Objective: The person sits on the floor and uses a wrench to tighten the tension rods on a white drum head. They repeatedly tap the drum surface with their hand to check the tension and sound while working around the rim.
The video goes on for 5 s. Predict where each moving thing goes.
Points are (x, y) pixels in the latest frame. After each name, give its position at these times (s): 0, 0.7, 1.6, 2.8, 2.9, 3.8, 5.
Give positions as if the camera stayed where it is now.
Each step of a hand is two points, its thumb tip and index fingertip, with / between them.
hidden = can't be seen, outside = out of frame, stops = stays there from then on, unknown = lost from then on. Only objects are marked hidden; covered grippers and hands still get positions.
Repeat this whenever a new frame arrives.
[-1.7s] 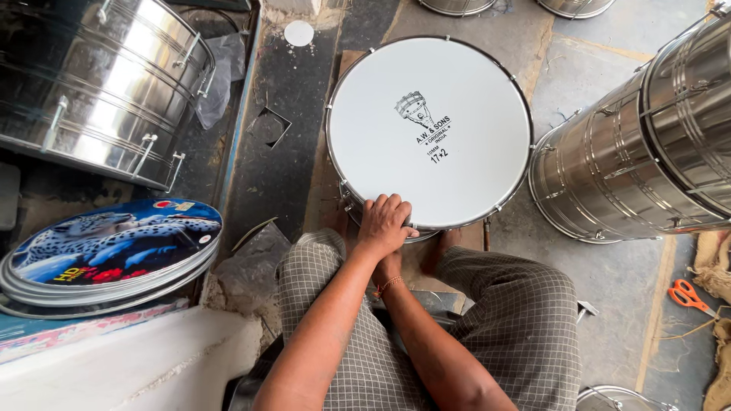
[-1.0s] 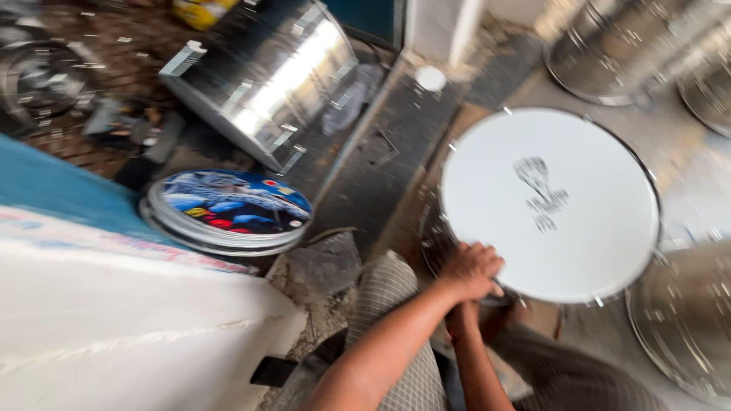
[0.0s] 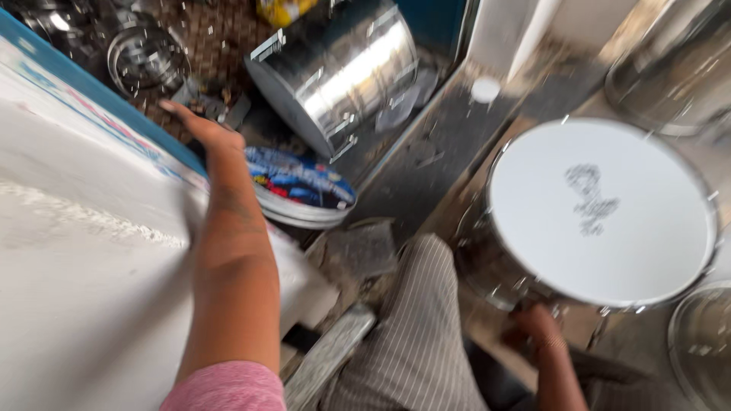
steel drum with white A.W. & Sons head: (594, 219) (594, 219) (594, 219) (600, 202) (598, 203) (601, 191) (579, 185)
left hand: (158, 105)/(184, 85) (138, 12)/outside (159, 87)/(177, 82) (518, 275)/(524, 254) (520, 276)/(515, 258) (520, 271)/(518, 253) (517, 270)/(511, 250)
right hand: (506, 314)/(517, 312) (504, 324)/(514, 316) (506, 308)/(516, 299) (492, 297)/(492, 299) (485, 303)/(486, 303) (477, 271)/(473, 263) (467, 303)/(463, 303)

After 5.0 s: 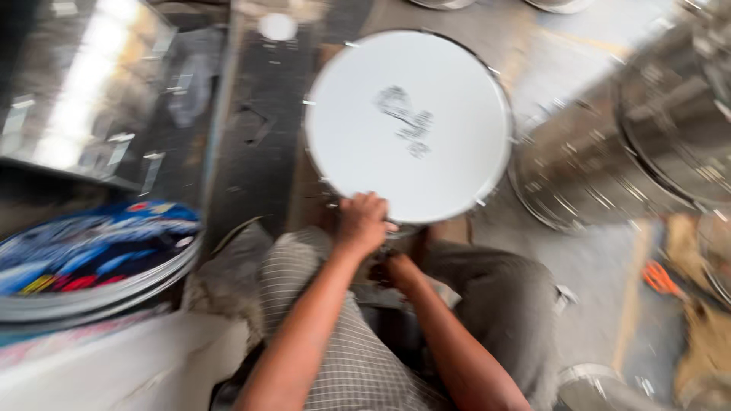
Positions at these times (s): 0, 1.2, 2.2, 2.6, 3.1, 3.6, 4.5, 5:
steel drum with white A.W. & Sons head: (409, 129) (404, 142) (447, 132) (440, 139) (440, 138) (400, 137) (417, 125) (414, 124)
small steel wrench: hidden hidden hidden (447, 236) (439, 240) (430, 250) (408, 253) (397, 254)
left hand: (397, 229)/(384, 213) (396, 234)/(384, 217) (375, 171)/(362, 172) (336, 144)/(312, 145) outside/(1, 181) (353, 168)/(345, 154) (417, 225)/(410, 211) (417, 225)/(409, 210)
right hand: (378, 269)/(376, 270) (407, 263)/(407, 258) (469, 196)/(473, 195) (421, 238)/(421, 232) (431, 236)/(426, 222) (431, 243)/(435, 228) (379, 232)/(381, 227) (390, 256)/(388, 260)

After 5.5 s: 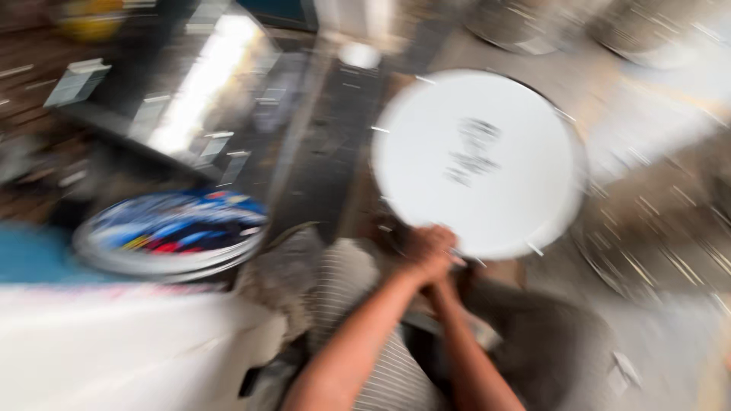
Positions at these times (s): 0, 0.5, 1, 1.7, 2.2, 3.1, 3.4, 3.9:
steel drum with white A.W. & Sons head: (477, 167) (490, 176) (493, 179) (494, 175) (494, 175) (468, 171) (473, 170) (483, 179)
left hand: (461, 263)/(451, 247) (471, 265)/(468, 245) (475, 267)/(471, 246) (72, 216)/(104, 202) (323, 154)/(324, 152) (455, 258)/(446, 239) (460, 264)/(450, 238) (469, 264)/(463, 238)
right hand: (428, 258)/(426, 251) (458, 270)/(457, 262) (461, 271)/(459, 259) (466, 270)/(465, 256) (458, 253)/(460, 248) (428, 283)/(424, 278) (418, 260)/(415, 256) (464, 268)/(463, 264)

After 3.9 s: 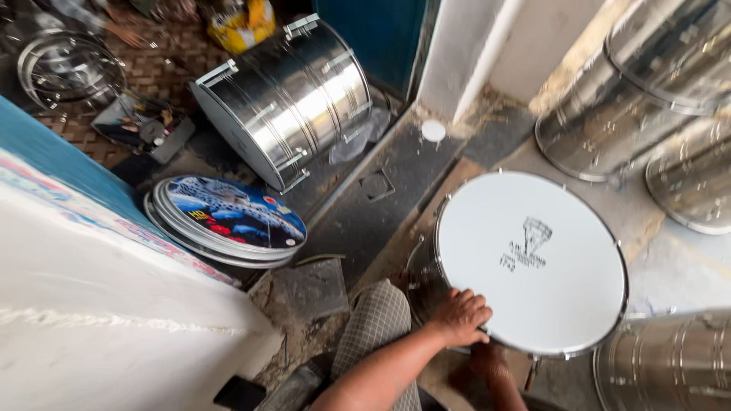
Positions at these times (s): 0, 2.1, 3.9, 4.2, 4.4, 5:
steel drum with white A.W. & Sons head: (527, 265) (539, 266) (538, 267) (536, 271) (536, 275) (526, 248)
left hand: (484, 341)/(485, 314) (494, 340)/(496, 315) (494, 338)/(494, 314) (492, 344)/(493, 320) (491, 342)/(490, 322) (472, 327)/(470, 308)

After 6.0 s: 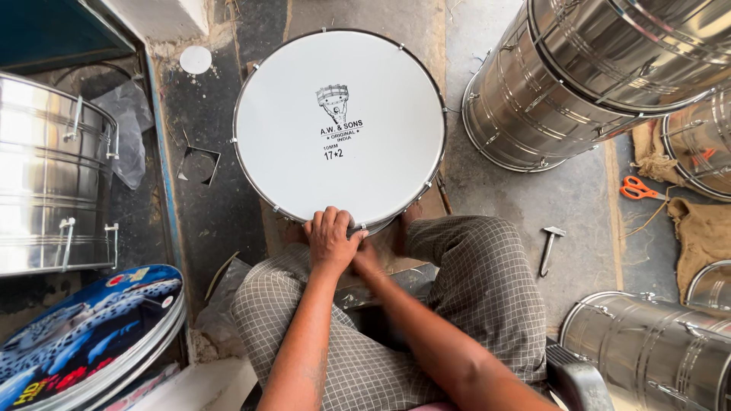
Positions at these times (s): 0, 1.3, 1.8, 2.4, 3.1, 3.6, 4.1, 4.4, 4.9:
steel drum with white A.W. & Sons head: (339, 131) (342, 140) (353, 153) (337, 183) (301, 252) stops
small steel wrench: hidden hidden hidden hidden (442, 208) (440, 216) (441, 219) (433, 227) (433, 220)
left hand: (366, 233)/(348, 222) (369, 235)/(350, 224) (331, 210)/(299, 204) (318, 188)/(306, 188) outside/(18, 270) outside outside/(8, 339) outside outside
right hand: (345, 244)/(347, 240) (373, 255)/(373, 247) (417, 207)/(423, 206) (429, 205)/(419, 192) (424, 209)/(423, 208) (432, 208)/(420, 194) (432, 216)/(426, 201) (425, 221)/(419, 209) (424, 219)/(419, 209)

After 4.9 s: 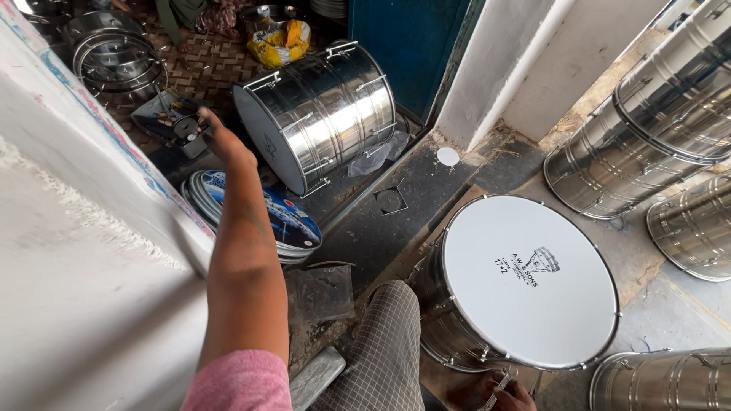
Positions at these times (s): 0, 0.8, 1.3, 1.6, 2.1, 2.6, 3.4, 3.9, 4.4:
steel drum with white A.W. & Sons head: (524, 284) (524, 284) (524, 284) (524, 284) (517, 275) (516, 279) (504, 283) (500, 286) (498, 285)
small steel wrench: (498, 390) (491, 399) (468, 387) outside (438, 388) hidden hidden hidden hidden
left hand: (203, 110)/(207, 131) (485, 244)/(521, 237) (544, 382)/(575, 409) (553, 357)/(574, 360) (475, 360)/(474, 340) (478, 373)/(473, 352) (464, 359)/(463, 342) (457, 358)/(456, 341) (455, 355)/(457, 337)
right hand: (494, 381)/(492, 371) (487, 381)/(486, 372) (468, 384)/(470, 371) (474, 395)/(474, 382) (440, 383)/(437, 378) (436, 355)/(434, 342) (430, 366)/(434, 370) (441, 370)/(438, 364) (474, 379)/(470, 376)

